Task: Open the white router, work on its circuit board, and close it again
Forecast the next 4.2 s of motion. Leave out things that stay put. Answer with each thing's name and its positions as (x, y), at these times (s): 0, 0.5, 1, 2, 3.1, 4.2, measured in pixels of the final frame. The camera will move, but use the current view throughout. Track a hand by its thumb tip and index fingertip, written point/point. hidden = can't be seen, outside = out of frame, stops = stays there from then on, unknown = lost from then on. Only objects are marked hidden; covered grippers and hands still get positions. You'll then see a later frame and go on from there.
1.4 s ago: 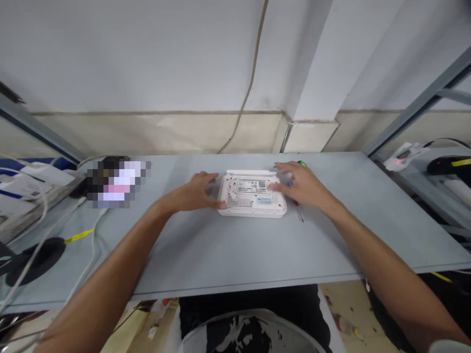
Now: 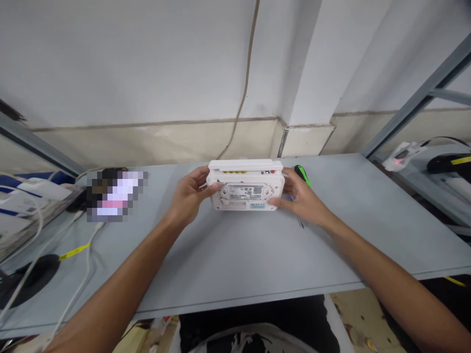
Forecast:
white router: (247, 187) (247, 180) (250, 181) (246, 182) (243, 187) (241, 198)
left hand: (224, 183)/(220, 169) (229, 202)/(229, 164) (233, 201)/(231, 168) (238, 200)/(226, 168) (229, 188)/(229, 170) (223, 193)/(233, 177)
right hand: (268, 201)/(270, 173) (274, 193)/(274, 176) (273, 191)/(272, 173) (268, 195)/(268, 176) (278, 195)/(263, 190) (259, 217)/(249, 213)

